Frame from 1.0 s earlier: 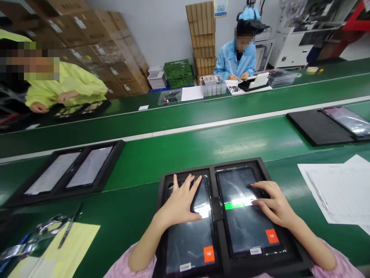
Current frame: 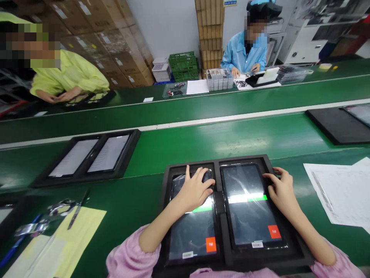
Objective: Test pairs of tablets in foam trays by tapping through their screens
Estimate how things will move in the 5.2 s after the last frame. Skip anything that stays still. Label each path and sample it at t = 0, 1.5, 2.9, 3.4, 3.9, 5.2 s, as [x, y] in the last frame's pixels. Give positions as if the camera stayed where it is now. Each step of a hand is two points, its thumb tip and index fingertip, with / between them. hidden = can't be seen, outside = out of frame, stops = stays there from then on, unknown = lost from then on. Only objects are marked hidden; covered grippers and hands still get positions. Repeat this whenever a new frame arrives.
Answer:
black tablet with screen film: [250, 204] [250, 204] [250, 204] [250, 204] [250, 204] [238, 213]
left hand: [211, 186]/[213, 184] [191, 169]/[196, 165] [193, 167]/[196, 170] unknown
right hand: [271, 184]/[262, 176] [248, 168]/[243, 161] [252, 161]/[251, 163] [241, 167]/[248, 161] [240, 163]/[248, 160] unknown

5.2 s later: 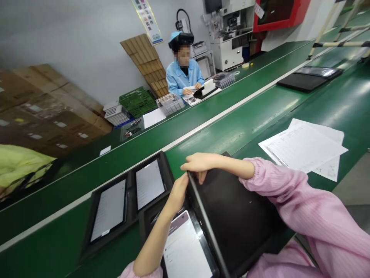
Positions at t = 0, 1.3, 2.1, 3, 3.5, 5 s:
black foam tray with two tablets: [205, 232] [205, 232] [205, 232] [205, 232] [205, 232] [197, 246]
black foam tray with two tablets: [131, 197] [131, 197] [131, 197] [131, 197] [131, 197] [174, 164]
black tablet with screen film: [206, 224] [198, 225] [225, 211] [225, 211] [225, 211] [218, 229]
left hand: [187, 175]/[198, 176] [185, 189]/[193, 185] [177, 205]/[178, 192] outside/[164, 245] [202, 212]/[194, 198] outside/[234, 264]

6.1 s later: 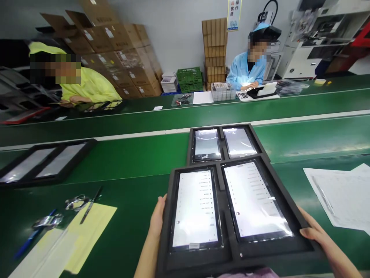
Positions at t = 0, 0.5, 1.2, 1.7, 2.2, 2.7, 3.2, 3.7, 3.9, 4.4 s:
left hand: [161, 192]/[173, 189] [184, 191]/[177, 176] [178, 221]/[180, 201] [172, 209]/[164, 195] [176, 210]/[170, 194] [184, 215]/[188, 204] [195, 191]/[198, 182] [218, 196]/[212, 184] [215, 195]/[210, 187] [202, 175]/[204, 172]
right hand: [297, 220]/[286, 205] [263, 187]/[256, 186] [268, 202]/[257, 192] [261, 218]/[249, 202] [265, 213]/[257, 199] [254, 215]/[247, 195] [256, 183]/[254, 173] [254, 174]/[251, 168] [257, 174]/[253, 173] [256, 174]/[251, 169]

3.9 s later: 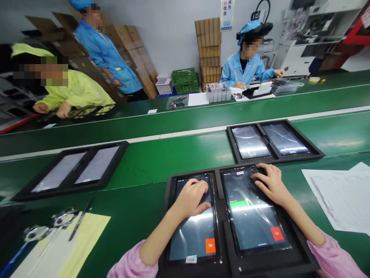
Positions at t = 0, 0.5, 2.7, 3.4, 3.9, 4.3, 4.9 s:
left hand: [212, 204]/[207, 195] [198, 184]/[200, 179] [201, 168]/[205, 161] [184, 171]/[195, 171] [196, 217]/[198, 209] [200, 229]/[205, 212] [177, 223]/[176, 210]
right hand: [255, 179]/[251, 177] [254, 178]/[249, 173] [247, 169]/[251, 169] [268, 210]/[260, 203] [271, 204]/[263, 204] [268, 201]/[257, 201] [244, 239]/[232, 215]

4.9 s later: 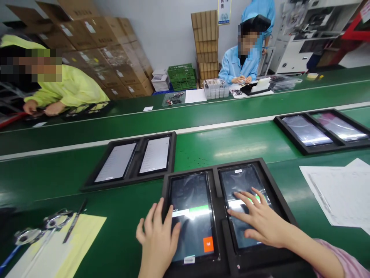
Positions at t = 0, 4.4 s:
black foam tray with two tablets: [136, 158] [226, 215]
left hand: [175, 224]/[174, 210] [172, 221]/[165, 201]
right hand: [243, 238]/[230, 214] [292, 208]/[288, 199]

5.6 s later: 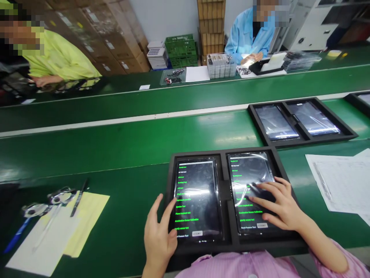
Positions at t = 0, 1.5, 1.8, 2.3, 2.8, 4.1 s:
left hand: [175, 229]/[175, 200] [210, 180]/[212, 167] [218, 182]/[216, 174] [205, 170]/[206, 167] [203, 158]/[203, 162] [201, 157]/[202, 158]
right hand: [266, 214]/[253, 198] [254, 164]/[250, 156] [254, 164]/[249, 159] [267, 157]/[256, 160] [261, 152]/[262, 157] [257, 160]/[260, 155]

